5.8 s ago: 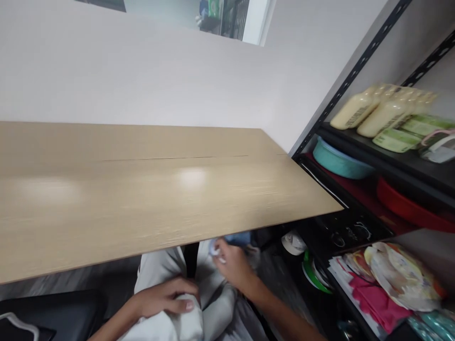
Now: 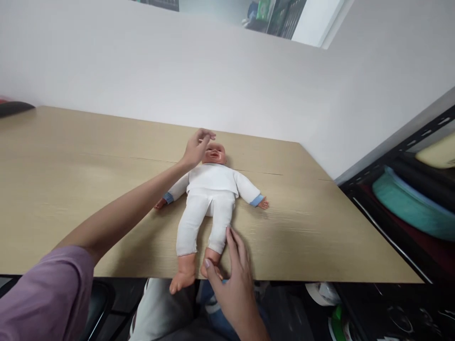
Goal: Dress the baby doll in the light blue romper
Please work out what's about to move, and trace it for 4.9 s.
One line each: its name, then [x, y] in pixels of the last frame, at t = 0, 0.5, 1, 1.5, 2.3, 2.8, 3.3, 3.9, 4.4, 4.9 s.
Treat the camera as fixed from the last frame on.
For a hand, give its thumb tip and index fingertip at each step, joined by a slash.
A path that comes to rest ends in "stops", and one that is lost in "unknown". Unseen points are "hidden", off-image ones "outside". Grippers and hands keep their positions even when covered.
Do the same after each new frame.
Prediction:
baby doll in white clothes: [211, 191] [204, 183] stops
light blue romper: [213, 305] [213, 305] [220, 291] [236, 304] outside outside outside [203, 335] [209, 320] [203, 294]
left hand: [210, 137]/[214, 138] outside outside [215, 292]/[211, 279] outside/[254, 302] outside/[297, 232] [272, 333]/[280, 285] [229, 334]/[219, 303] [190, 302]/[204, 278] [164, 322]/[202, 261]
right hand: [213, 260]/[229, 229] [205, 241]/[223, 217] [247, 301]/[242, 290] [259, 290]/[254, 285] outside [312, 340]/[287, 288] [332, 282]/[318, 235] outside/[248, 326] outside/[198, 290] [212, 267]/[206, 251]

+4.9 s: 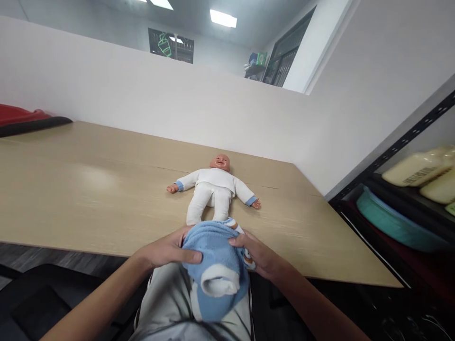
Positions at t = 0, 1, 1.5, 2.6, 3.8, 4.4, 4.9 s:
light blue romper: [217, 265] [197, 277] [191, 261] [205, 251] [200, 243] [225, 245] [231, 251]
left hand: [199, 263]/[217, 240] [193, 264]/[196, 246] [181, 256]/[183, 244] [195, 229]/[196, 223] [184, 218]/[190, 208] [227, 217]/[226, 216] [237, 229]/[242, 221]
right hand: [226, 242]/[218, 236] [189, 292]/[183, 273] [203, 255]/[205, 237] [210, 237]/[208, 220] [211, 235]/[211, 229] [231, 220]/[236, 224] [240, 234]/[231, 223]

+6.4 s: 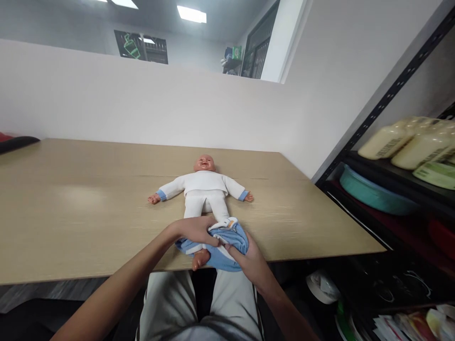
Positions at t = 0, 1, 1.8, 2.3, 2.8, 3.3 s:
baby doll in white clothes: [205, 193] [206, 186] [204, 179] [203, 179] [201, 185] [202, 185]
light blue romper: [224, 246] [209, 228] [209, 207] [208, 209] [203, 204] [201, 201]
left hand: [218, 246]/[220, 241] [201, 228]/[213, 214] [207, 209]/[207, 201] [205, 213]/[208, 199] [188, 196]/[188, 201] [188, 185]/[187, 189]
right hand: [225, 244]/[228, 230] [222, 232]/[219, 220] [223, 206]/[219, 202] [223, 211]/[219, 205] [218, 188]/[217, 190] [215, 182]/[217, 185]

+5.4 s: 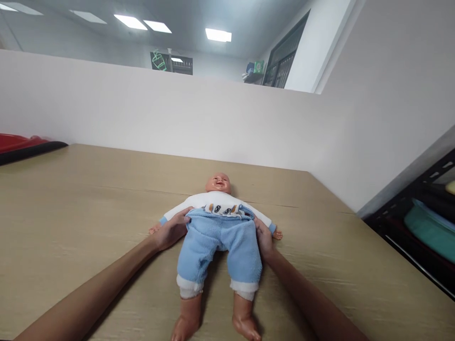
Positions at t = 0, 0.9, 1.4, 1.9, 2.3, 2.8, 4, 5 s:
baby doll in white clothes: [220, 220] [210, 218] [212, 219] [217, 222] [219, 214] [219, 216] [213, 214] [217, 212]
light blue romper: [220, 241] [211, 236] [214, 239] [217, 244] [221, 235] stops
left hand: [190, 218]/[195, 217] [194, 209]/[197, 206] [197, 210]/[197, 212] [196, 208]/[196, 211] [199, 209]/[199, 211] [187, 207]/[187, 209] [184, 199]/[184, 202] [174, 225]/[178, 215]
right hand: [250, 219]/[245, 220] [216, 209]/[215, 209] [219, 210]/[224, 214] [236, 214]/[232, 214] [243, 207]/[243, 207] [195, 194]/[189, 191] [186, 192]/[186, 203] [204, 188]/[205, 185]

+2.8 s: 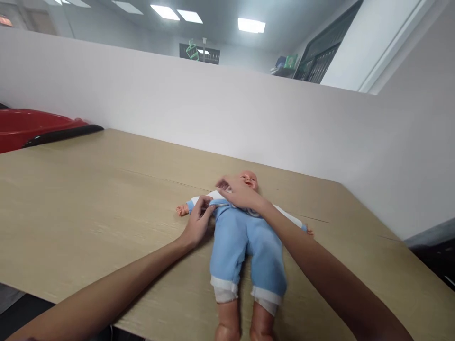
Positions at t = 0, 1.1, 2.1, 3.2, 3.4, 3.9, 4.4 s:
left hand: [215, 205]/[215, 207] [212, 196]/[209, 199] [200, 221]/[202, 211] [228, 206]/[222, 198] [225, 207]/[219, 194] [228, 205]/[226, 201] [230, 203]/[224, 207]
right hand: [222, 193]/[217, 189] [215, 190]/[213, 201] [229, 186]/[230, 184] [230, 191]/[231, 189] [223, 189]/[224, 187] [237, 187]/[238, 189] [280, 228]/[277, 225]

